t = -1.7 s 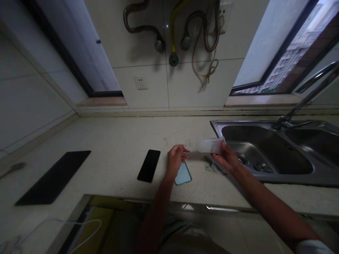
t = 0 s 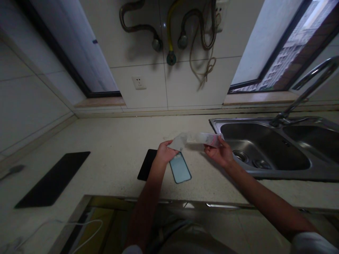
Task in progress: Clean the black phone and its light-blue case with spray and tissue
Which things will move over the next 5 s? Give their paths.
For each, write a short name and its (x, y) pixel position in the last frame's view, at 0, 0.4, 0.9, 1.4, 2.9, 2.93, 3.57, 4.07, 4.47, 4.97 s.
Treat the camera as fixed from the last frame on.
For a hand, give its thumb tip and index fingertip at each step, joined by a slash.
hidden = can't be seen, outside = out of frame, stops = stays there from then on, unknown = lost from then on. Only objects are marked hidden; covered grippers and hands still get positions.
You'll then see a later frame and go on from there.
clear spray bottle with pink label: (208, 140) (211, 139) (222, 128) (205, 143) (201, 144) (202, 145) (199, 141) (197, 142) (192, 146) (197, 142)
white tissue: (179, 143) (181, 149) (181, 152) (182, 154) (180, 154) (180, 154) (177, 158) stops
left hand: (173, 141)/(177, 138) (176, 145)/(180, 140) (176, 147)/(179, 143) (178, 147)/(182, 145) (177, 148)/(181, 144) (177, 148)/(181, 143) (178, 145)/(182, 148) (179, 145)/(187, 149) (183, 146)/(185, 150) (179, 142)/(187, 148)
right hand: (217, 137)/(215, 136) (219, 137)/(219, 134) (230, 126)/(229, 122) (198, 149)/(207, 138) (201, 144)/(202, 138) (202, 145)/(203, 138) (209, 132)/(209, 132) (200, 138)/(201, 135) (192, 147)/(194, 140) (194, 143)/(197, 137)

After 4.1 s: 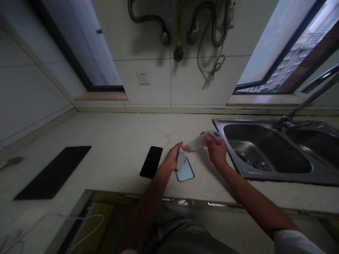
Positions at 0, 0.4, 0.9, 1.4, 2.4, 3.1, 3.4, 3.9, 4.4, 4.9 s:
clear spray bottle with pink label: (202, 141) (197, 144) (202, 141) (215, 138) stops
white tissue: (181, 159) (181, 161) (181, 158) (180, 150) (190, 151) (191, 156) (189, 157) (184, 159) (188, 148) (170, 156)
light-blue phone case: (184, 168) (184, 168) (184, 168) (184, 168) (184, 168) (185, 166) (183, 162) (175, 164) (177, 165) (180, 168)
left hand: (183, 143)/(190, 147) (187, 145)/(188, 148) (182, 141)/(191, 147) (175, 138)/(181, 138) (178, 146)/(180, 140) (174, 148)/(174, 151) (173, 142)/(173, 147) (170, 143)/(181, 145) (168, 143)/(179, 146) (167, 142)/(181, 147)
right hand: (206, 137)/(206, 134) (197, 145)/(199, 139) (199, 142)/(202, 136) (210, 135)/(214, 133) (191, 148)/(194, 151) (190, 145)/(190, 147) (190, 147)/(189, 148) (186, 150)/(185, 153) (194, 143)/(194, 146) (175, 167)/(168, 159)

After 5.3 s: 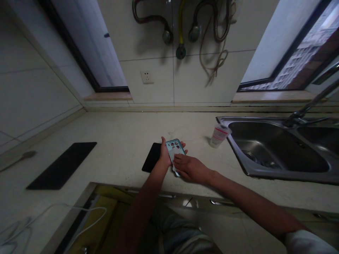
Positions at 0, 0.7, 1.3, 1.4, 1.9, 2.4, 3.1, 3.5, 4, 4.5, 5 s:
white tissue: (177, 159) (183, 161) (177, 143) (177, 143) (181, 168) (184, 148) (175, 152) (176, 174) (188, 168) (181, 152) (180, 144)
light-blue phone case: (176, 155) (178, 157) (180, 162) (180, 163) (181, 160) (183, 161) (181, 161) (180, 159) (181, 159) (183, 161) (185, 165)
left hand: (163, 137)/(177, 140) (166, 137)/(182, 141) (168, 137)/(185, 140) (168, 137)/(185, 141) (170, 137)/(185, 142) (172, 137)/(185, 142) (171, 137)/(186, 141) (170, 136)/(183, 140) (172, 137)/(184, 141) (176, 136)/(187, 140) (179, 136)/(189, 144)
right hand: (177, 171)/(171, 168) (183, 186)/(181, 165) (170, 175)/(169, 150) (171, 177)/(168, 152) (185, 208)/(177, 181) (183, 170)/(181, 150) (176, 174)/(171, 157) (183, 186)/(176, 187) (192, 173)/(194, 178) (187, 156)/(183, 157) (181, 151)/(177, 150)

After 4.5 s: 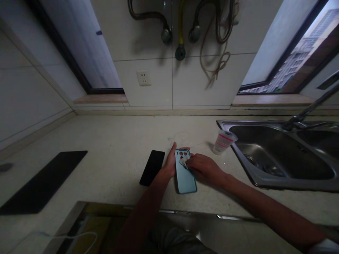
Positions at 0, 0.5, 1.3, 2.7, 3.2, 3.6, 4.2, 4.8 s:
white tissue: (184, 162) (182, 153) (186, 182) (184, 153) (188, 171) (189, 175) (191, 182) (186, 175)
light-blue phone case: (185, 171) (188, 177) (185, 171) (189, 178) (190, 195) (190, 189) (187, 178) (187, 178)
left hand: (176, 144)/(189, 147) (180, 143)/(191, 152) (176, 143)/(191, 149) (180, 146)/(192, 152) (178, 157)/(190, 161) (180, 155)/(191, 159) (179, 150)/(189, 153) (179, 151)/(190, 152)
right hand: (190, 167)/(186, 168) (184, 161)/(179, 160) (192, 192)/(191, 197) (184, 167)/(178, 159) (192, 191)/(182, 184) (189, 191)/(181, 184) (197, 191)/(190, 193) (190, 175)/(189, 174)

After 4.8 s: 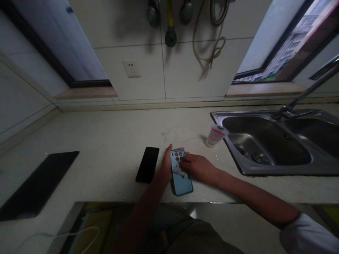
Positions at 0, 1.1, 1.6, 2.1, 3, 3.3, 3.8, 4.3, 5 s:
white tissue: (180, 170) (188, 167) (185, 158) (201, 145) (189, 154) (195, 139) (175, 148) hidden hidden
light-blue phone case: (181, 173) (182, 172) (181, 173) (180, 167) (179, 158) (178, 159) (184, 171) (180, 163) (181, 164)
right hand: (184, 169)/(183, 169) (189, 170)/(188, 171) (186, 153)/(184, 155) (200, 139)/(195, 139) (185, 156)/(186, 154) (196, 139)/(193, 138) (179, 158)/(172, 149) (176, 180)/(169, 163) (188, 193)/(182, 172)

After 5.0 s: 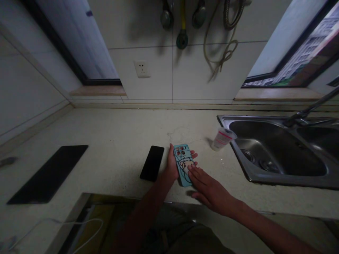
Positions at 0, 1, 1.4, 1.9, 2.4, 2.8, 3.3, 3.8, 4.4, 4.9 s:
white tissue: hidden hidden hidden hidden hidden hidden hidden (183, 177) (183, 178) (193, 173)
left hand: (172, 145)/(188, 147) (173, 146)/(192, 146) (173, 146)/(189, 147) (175, 145)/(191, 146) (180, 145)/(192, 143) (173, 145)/(187, 145) (170, 146)/(186, 145) stops
right hand: (192, 194)/(187, 172) (175, 172)/(174, 151) (180, 197)/(175, 174) (189, 183)/(190, 161) (177, 168)/(176, 147) (180, 195)/(174, 173) (200, 189)/(189, 182) (190, 182)/(186, 178) (188, 181)/(188, 182) (196, 177)/(199, 180)

